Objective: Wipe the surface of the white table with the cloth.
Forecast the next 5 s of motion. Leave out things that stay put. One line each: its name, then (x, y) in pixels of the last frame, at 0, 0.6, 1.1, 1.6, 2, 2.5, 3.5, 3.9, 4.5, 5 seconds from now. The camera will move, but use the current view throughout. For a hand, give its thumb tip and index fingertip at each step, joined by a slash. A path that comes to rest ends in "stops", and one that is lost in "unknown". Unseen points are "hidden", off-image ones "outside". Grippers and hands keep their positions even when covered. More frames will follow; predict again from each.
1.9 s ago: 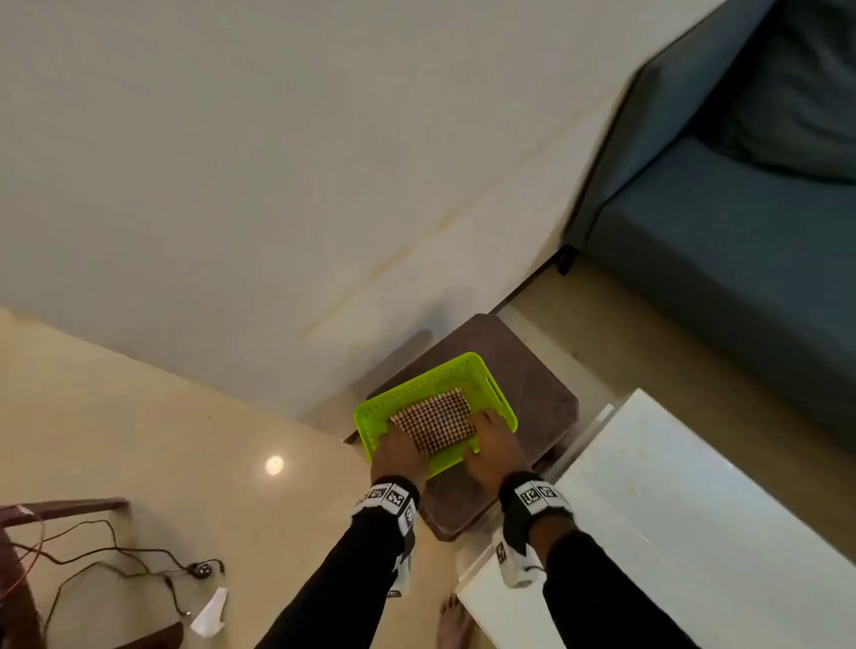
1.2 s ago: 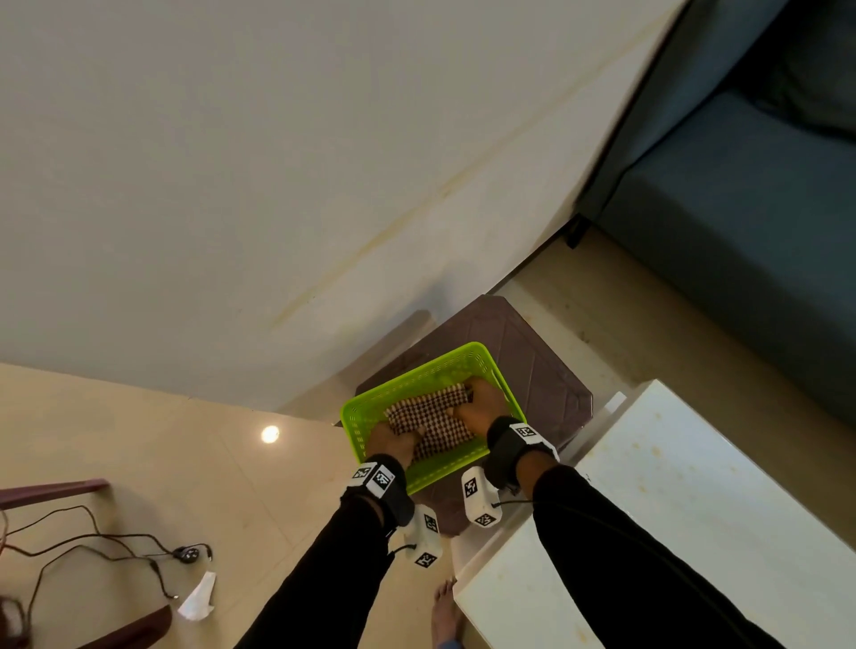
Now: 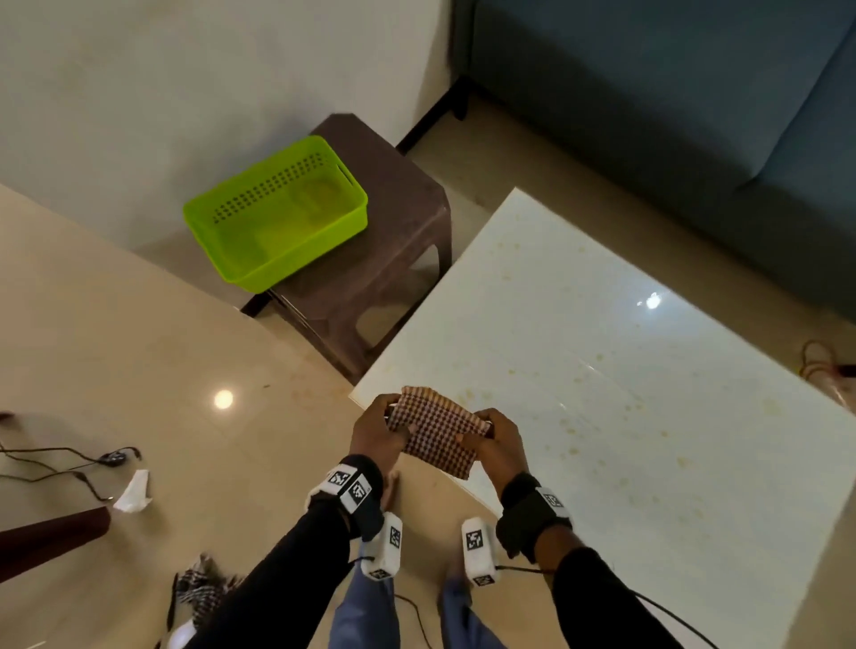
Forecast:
brown checkered cloth: (436, 430) (424, 384) (398, 372) (396, 373) (411, 353) (423, 352) (389, 397) (433, 335) (434, 319) (427, 332)
left hand: (413, 426)/(402, 401) (376, 394)/(368, 364) (354, 384)/(361, 364) (342, 384)/(357, 379) (360, 371)/(374, 362) (373, 351)/(368, 371) (367, 323)/(363, 347) (375, 328)/(380, 356) (370, 387)/(388, 352) (368, 402)/(395, 336)
right hand: (463, 440)/(466, 429) (417, 407)/(421, 374) (388, 394)/(391, 359) (374, 401)/(382, 362) (383, 376)/(400, 340) (401, 369)/(414, 336) (372, 422)/(369, 381) (410, 346)/(425, 316) (410, 330)/(431, 304) (405, 342)/(428, 316)

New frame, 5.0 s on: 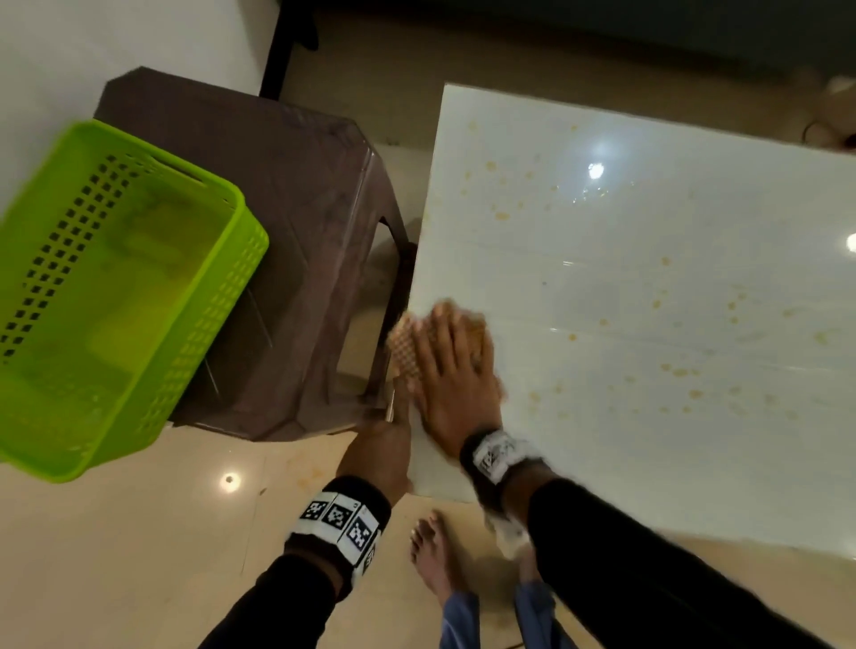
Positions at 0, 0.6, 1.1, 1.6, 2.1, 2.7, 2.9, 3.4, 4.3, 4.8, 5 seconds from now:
brown checkered cloth: (439, 347) (498, 432) (506, 448) (504, 442) (524, 443) (565, 383) (586, 373) (590, 364) (478, 262) (520, 267) (527, 327)
left hand: (409, 482)/(396, 375) (412, 492)/(400, 371) (412, 490)/(403, 370) (420, 424)/(437, 342) (449, 458)/(451, 343) (436, 435)/(450, 342) (437, 438)/(450, 342) (438, 432)/(453, 340) (461, 390)/(446, 343) (448, 391)/(447, 342) (446, 400)/(447, 342)
right hand: (415, 376)/(427, 324) (470, 457)/(488, 402) (479, 478)/(499, 423) (473, 472)/(494, 419) (494, 475)/(516, 422) (528, 402)/(554, 357) (546, 388)/(582, 348) (550, 379)/(586, 340) (447, 286)/(466, 239) (489, 288)/(512, 246) (503, 357)/(518, 310)

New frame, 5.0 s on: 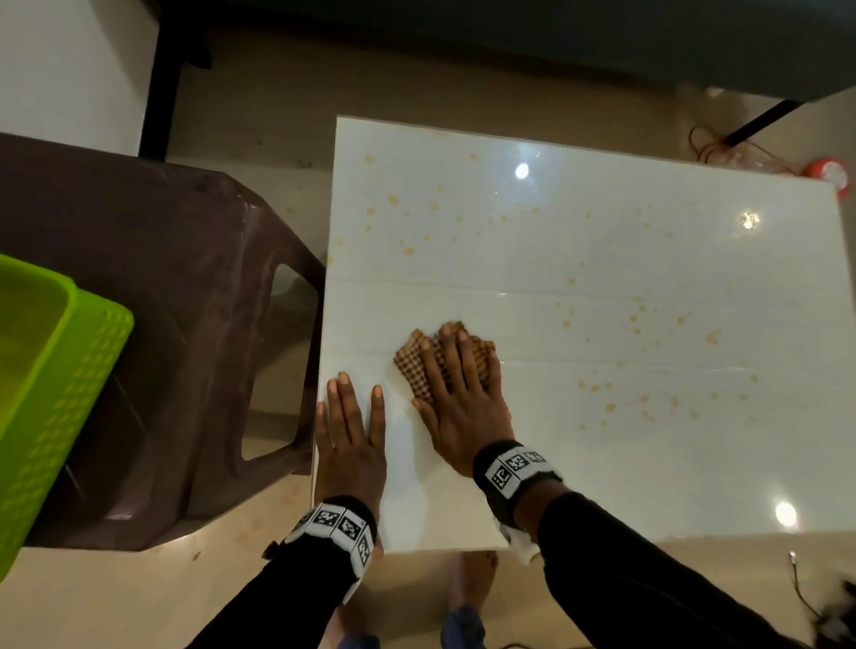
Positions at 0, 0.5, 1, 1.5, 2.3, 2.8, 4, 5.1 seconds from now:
brown checkered cloth: (445, 363) (482, 346) (502, 339) (521, 331) (454, 363) (508, 373) (562, 429) (570, 433)
left hand: (369, 452)/(366, 387) (366, 438)/(368, 384) (367, 436)/(370, 385) (364, 435)/(366, 384) (366, 432)/(368, 382) (396, 442)/(392, 388) (438, 389)/(453, 341) (443, 385)/(453, 339)
right hand: (425, 397)/(436, 346) (454, 371)/(473, 323) (473, 363)/(496, 318) (485, 350)/(515, 307) (424, 394)/(448, 341) (471, 399)/(502, 352) (529, 454)/(557, 405) (539, 464)/(559, 413)

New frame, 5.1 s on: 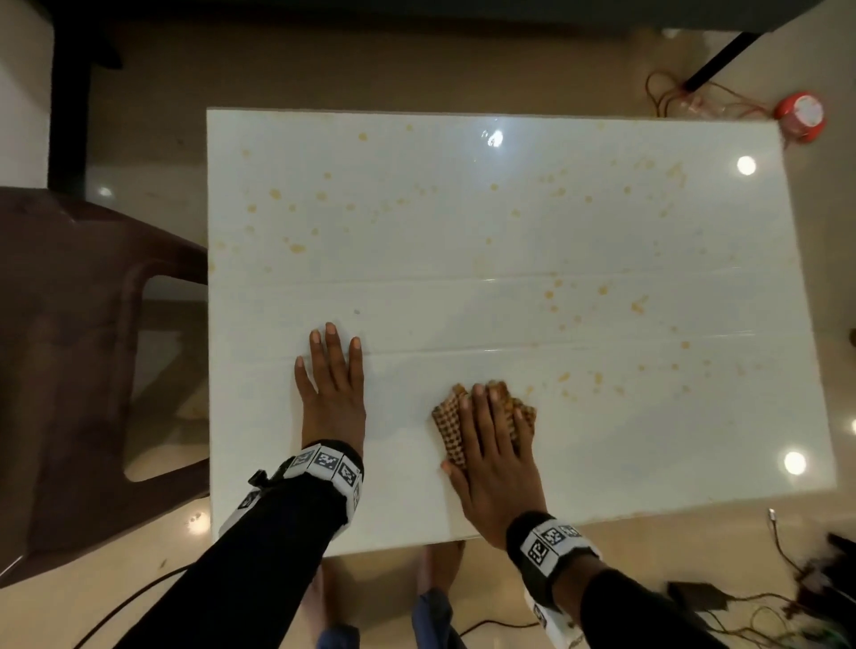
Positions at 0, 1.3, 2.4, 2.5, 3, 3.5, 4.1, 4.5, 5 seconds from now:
brown checkered cloth: (481, 423) (538, 396) (532, 361) (539, 366) (545, 301) (542, 286) (554, 277) (529, 284) (505, 286)
left hand: (342, 386)/(346, 338) (363, 409)/(348, 340) (469, 470)/(412, 317) (469, 470)/(414, 316) (468, 463)/(413, 315) (443, 436)/(413, 315) (422, 408)/(409, 314) stops
right hand: (449, 458)/(472, 403) (497, 413)/(527, 368) (503, 389)/(524, 341) (509, 390)/(533, 343) (509, 321)/(536, 280) (511, 308)/(533, 266) (512, 298)/(543, 259) (492, 305)/(521, 262) (477, 315)/(495, 267)

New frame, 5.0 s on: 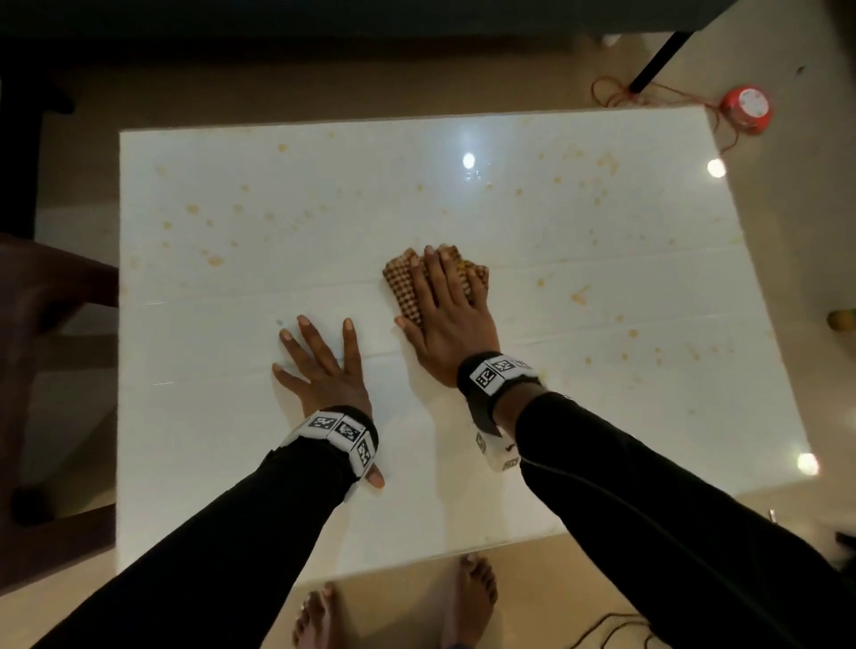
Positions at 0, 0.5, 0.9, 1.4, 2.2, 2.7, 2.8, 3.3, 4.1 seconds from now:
brown checkered cloth: (433, 284) (516, 341) (536, 452) (570, 454) (542, 277) (574, 345) (570, 286) (597, 321) (609, 441)
left hand: (358, 416)/(333, 321) (412, 401)/(393, 312) unknown
right hand: (405, 315)/(423, 265) (479, 367)/(504, 318) (512, 494)/(525, 433) (540, 495)/(560, 435) (511, 301)/(531, 259) (542, 370)/(561, 324) (535, 309)/(559, 268) (563, 343)/(583, 301) (582, 474)/(597, 417)

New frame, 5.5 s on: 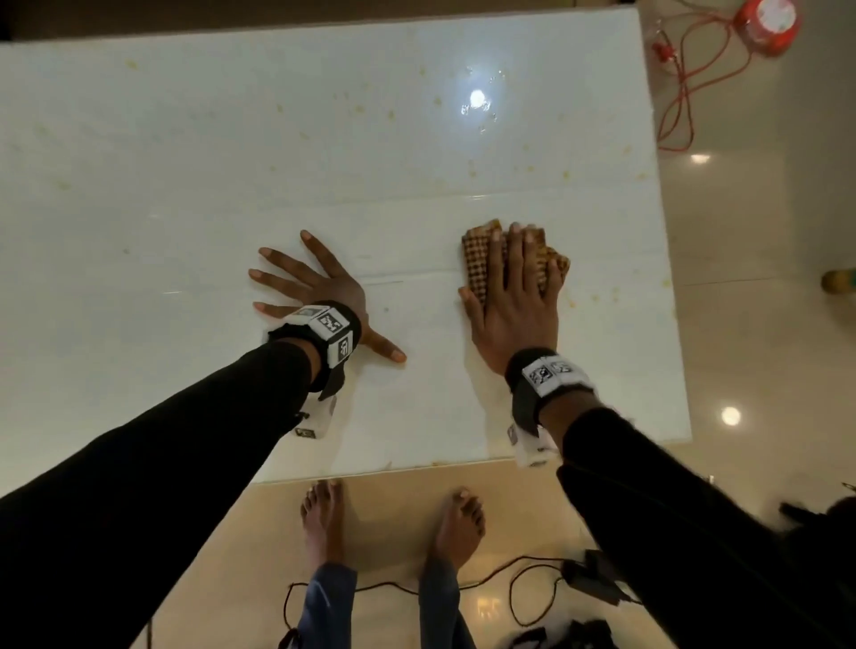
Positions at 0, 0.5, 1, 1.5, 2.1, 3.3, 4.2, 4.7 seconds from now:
brown checkered cloth: (514, 262) (479, 208) (463, 203) (527, 197) (543, 221) (601, 367) (582, 196) (641, 311)
right hand: (471, 290)/(504, 244) (439, 239)/(469, 192) (428, 235)/(455, 185) (488, 226)/(519, 182) (507, 248)/(534, 204) (569, 391)/(592, 341) (550, 226)/(565, 178) (611, 340)/(621, 290)

